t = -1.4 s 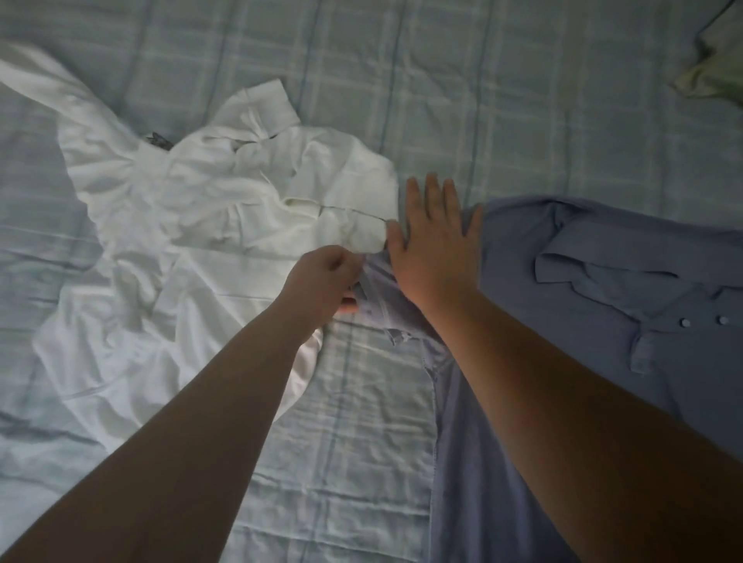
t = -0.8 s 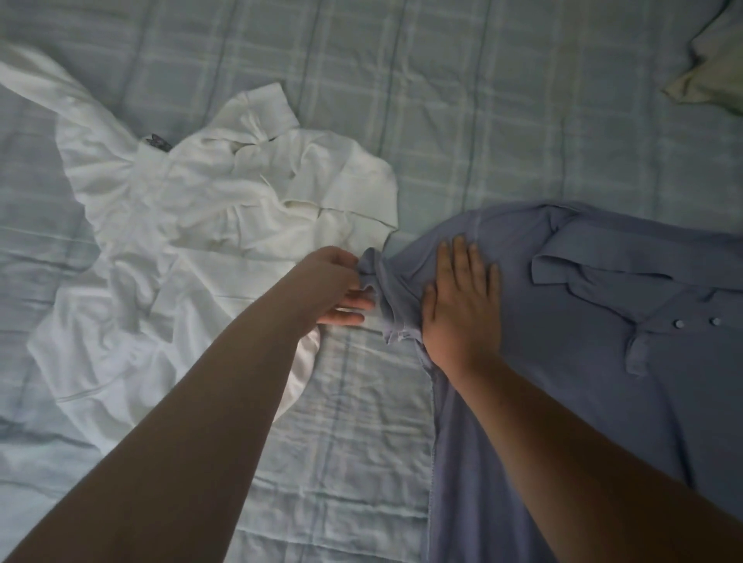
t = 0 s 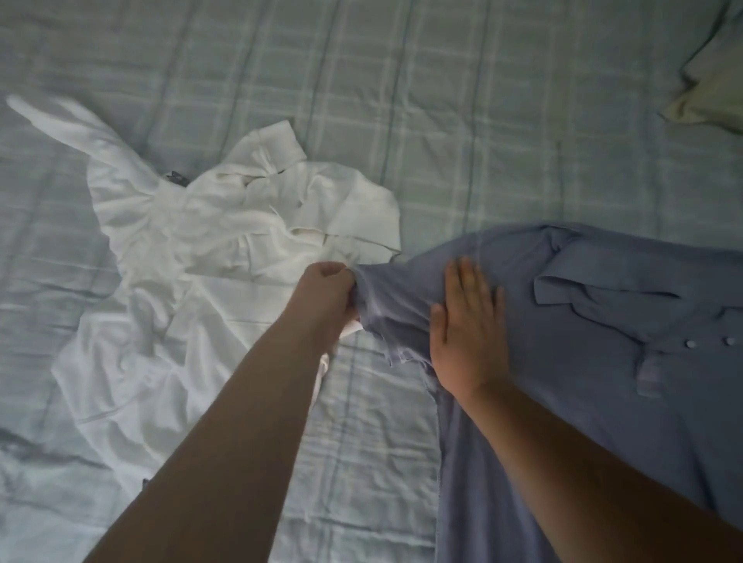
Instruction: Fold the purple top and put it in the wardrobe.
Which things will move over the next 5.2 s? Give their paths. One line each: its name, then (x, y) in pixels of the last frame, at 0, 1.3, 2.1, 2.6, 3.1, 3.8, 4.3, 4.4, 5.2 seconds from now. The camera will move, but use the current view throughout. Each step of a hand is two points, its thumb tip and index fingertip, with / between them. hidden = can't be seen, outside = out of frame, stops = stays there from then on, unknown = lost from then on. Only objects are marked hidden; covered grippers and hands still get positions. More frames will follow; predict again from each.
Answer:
purple polo shirt: (644, 476) (657, 497) (722, 507) (701, 488) (722, 478) (702, 490) (706, 502) (718, 510) (721, 511)
left hand: (352, 284)/(354, 284) (385, 333)/(348, 341) (573, 377)/(575, 351) (517, 381)/(495, 335) (543, 359)/(527, 308) (725, 353)/(696, 298) outside outside outside
right hand: (442, 304)/(454, 265) (461, 355)/(481, 313) (634, 393)/(641, 338) (537, 328)/(538, 316) (616, 282)/(604, 259) outside outside outside outside

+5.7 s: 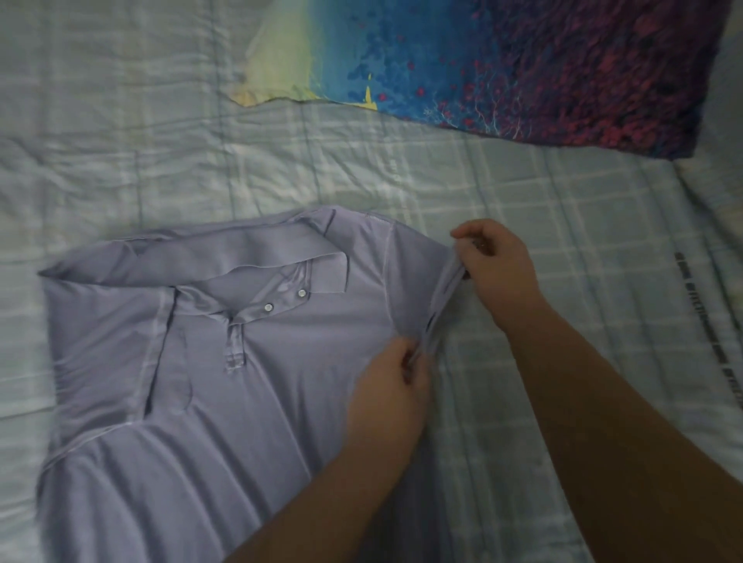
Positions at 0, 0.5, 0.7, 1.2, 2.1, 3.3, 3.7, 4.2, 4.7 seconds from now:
purple polo shirt: (238, 453) (240, 454) (240, 449) (245, 443) (251, 488) (240, 524) (247, 512) outside outside
left hand: (424, 356)/(416, 371) (336, 361)/(330, 394) (317, 330)/(314, 334) (343, 298)/(336, 259) (291, 455)/(278, 403) outside outside outside outside
right hand: (463, 245)/(455, 238) (361, 258)/(340, 250) (391, 273)/(379, 254) (357, 288)/(369, 248) (378, 457)/(394, 404) outside outside outside outside

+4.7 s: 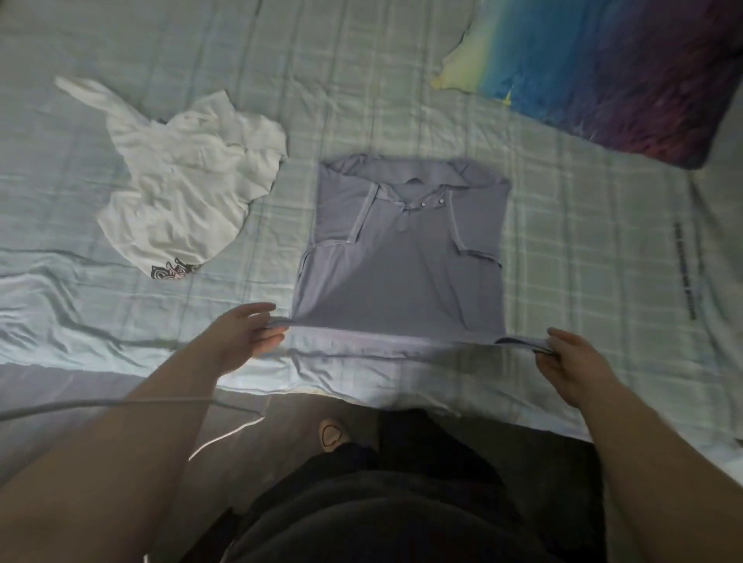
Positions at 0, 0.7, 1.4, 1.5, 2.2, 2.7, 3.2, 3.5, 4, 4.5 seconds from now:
purple polo shirt: (406, 273) (409, 219) (408, 216) (409, 216) (409, 218) (408, 209) (409, 212) (413, 209) (420, 202) (420, 206)
left hand: (271, 320)/(274, 311) (300, 167)/(306, 167) (329, 169)/(315, 148) (329, 172)/(319, 146) (403, 181)/(401, 161) (360, 196)/(355, 176) (338, 225)/(332, 203) (382, 202)/(378, 185) (521, 174)/(509, 171) (500, 183)/(497, 167)
right hand: (546, 340)/(545, 331) (523, 188)/(522, 189) (501, 170)/(510, 162) (494, 168)/(504, 177) (417, 179)/(421, 161) (449, 200)/(458, 179) (459, 227)/(471, 206) (483, 229)/(493, 214) (496, 243)/(508, 247) (494, 248)/(504, 256)

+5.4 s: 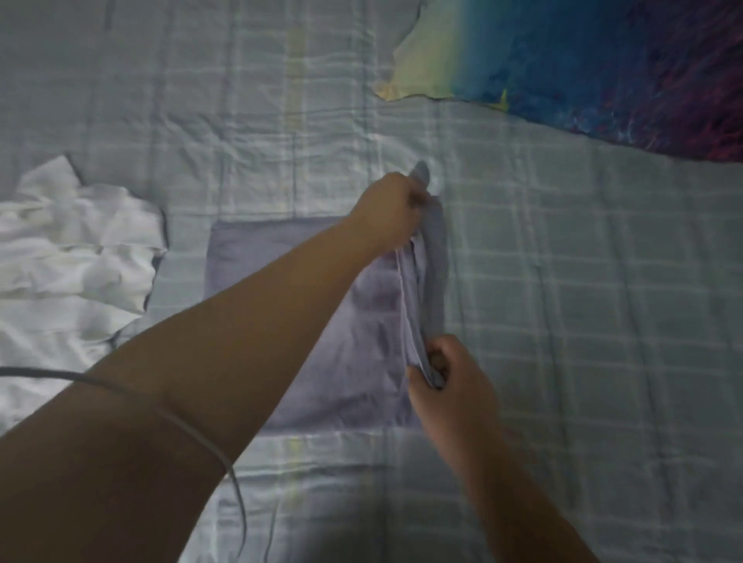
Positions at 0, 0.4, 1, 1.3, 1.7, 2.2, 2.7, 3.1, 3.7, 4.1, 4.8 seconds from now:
purple polo shirt: (337, 323) (275, 313) (259, 322) (248, 327) (271, 325) (264, 338) (283, 460) (265, 455) (286, 387) (272, 390) (281, 390)
left hand: (409, 209)/(427, 203) (235, 229)/(240, 212) (199, 263)/(211, 241) (182, 296)/(201, 270) (243, 436)/(248, 382) (204, 433)/(228, 395) outside/(240, 547) outside/(204, 543) (205, 351)/(202, 342) (223, 388)/(222, 350) (192, 390)/(182, 387)
right hand: (410, 372)/(418, 367) (225, 397)/(230, 373) (177, 411)/(182, 393) (252, 402)/(246, 385) (306, 434)/(312, 381) (349, 437)/(320, 389) outside/(347, 531) (366, 553)/(353, 523) (354, 329)/(358, 328) (313, 371)/(315, 341) (354, 365)/(377, 356)

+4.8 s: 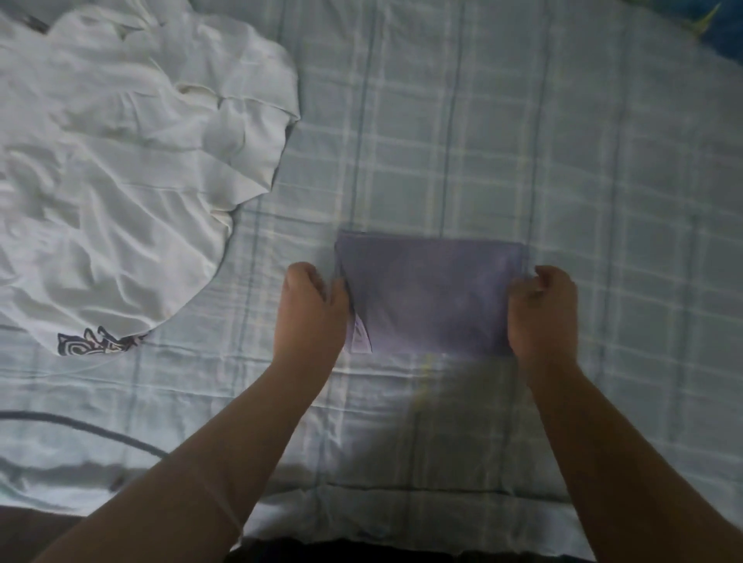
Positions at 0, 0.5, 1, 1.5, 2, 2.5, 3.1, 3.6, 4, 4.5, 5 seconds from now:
purple polo shirt: (431, 295) (431, 290) (537, 421) hidden hidden hidden hidden hidden hidden hidden hidden
left hand: (339, 280)/(323, 276) (370, 271)/(364, 281) outside/(280, 435) unknown
right hand: (522, 280)/(529, 276) (506, 274)/(502, 291) outside unknown

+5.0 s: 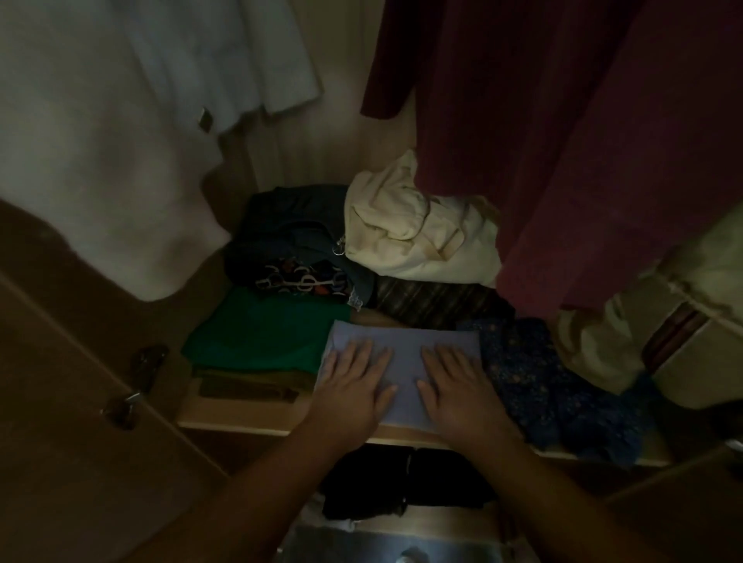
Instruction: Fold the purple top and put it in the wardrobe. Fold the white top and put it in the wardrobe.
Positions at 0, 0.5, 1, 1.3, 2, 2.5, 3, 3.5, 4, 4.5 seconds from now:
purple polo shirt: (403, 371) (418, 364) (418, 364) hidden hidden hidden hidden hidden hidden hidden
left hand: (393, 384)/(388, 345) (433, 458)/(431, 401) outside unknown
right hand: (421, 378)/(428, 350) (486, 482)/(503, 435) unknown

